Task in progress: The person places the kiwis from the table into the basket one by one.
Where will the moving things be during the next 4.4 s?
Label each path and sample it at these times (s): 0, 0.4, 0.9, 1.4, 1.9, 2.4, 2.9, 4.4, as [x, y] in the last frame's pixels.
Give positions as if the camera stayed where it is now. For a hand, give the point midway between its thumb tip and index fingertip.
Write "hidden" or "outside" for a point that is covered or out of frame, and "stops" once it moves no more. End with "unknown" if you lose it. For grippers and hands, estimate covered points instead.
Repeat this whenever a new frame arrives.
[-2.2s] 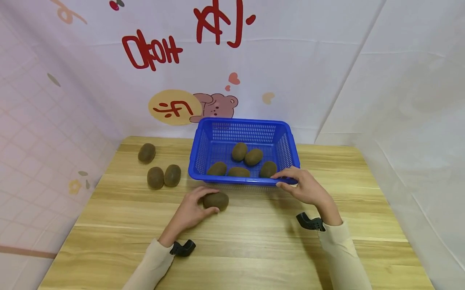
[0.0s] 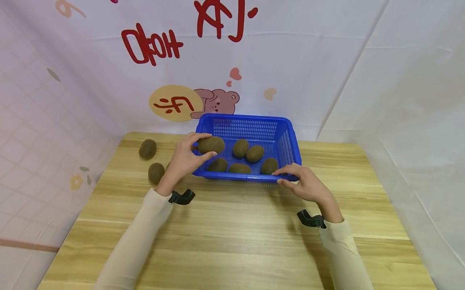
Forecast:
brown kiwi: [211, 146] [210, 139] [227, 155] stops
brown kiwi: [174, 172] [174, 172] [174, 172] [174, 172] [174, 172] [174, 172] [175, 171] [176, 146]
left hand: [214, 145] [212, 139] [205, 134] [192, 136] [183, 150] [185, 170] [181, 174] [181, 145]

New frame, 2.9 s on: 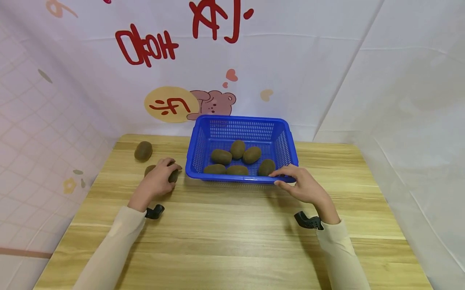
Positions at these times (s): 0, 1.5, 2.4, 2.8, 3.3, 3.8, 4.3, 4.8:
brown kiwi: [171, 173] [171, 148] [186, 136] [196, 133] [209, 156] stops
left hand: [177, 176] [177, 147] [193, 133] [202, 130] [199, 128] [189, 130] [175, 141] [165, 157]

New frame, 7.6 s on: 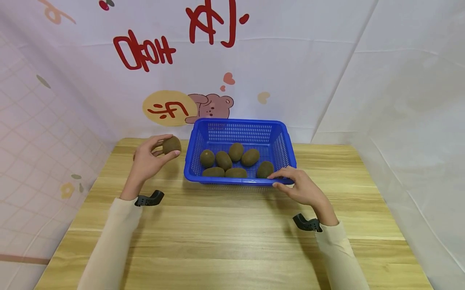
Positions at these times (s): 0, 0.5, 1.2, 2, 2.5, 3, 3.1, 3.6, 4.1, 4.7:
brown kiwi: [171, 146] [182, 138] [198, 130] [217, 144] stops
left hand: [175, 144] [185, 135] [203, 127] [188, 125] [170, 129] [156, 136] [154, 137] [148, 144] [143, 150] [143, 148]

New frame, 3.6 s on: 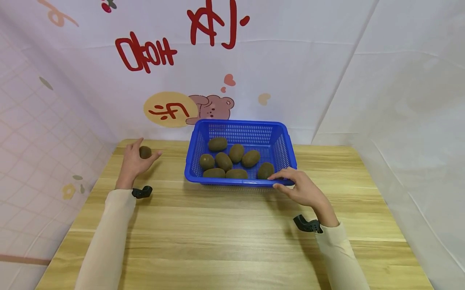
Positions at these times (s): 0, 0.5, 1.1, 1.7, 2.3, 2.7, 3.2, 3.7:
brown kiwi: [144, 153] [143, 154] [144, 152] [151, 145] [165, 135] [177, 130] [192, 128] [201, 129]
left hand: [149, 145] [144, 151] [144, 149] [153, 141] [166, 131] [179, 127] [195, 126] [204, 128]

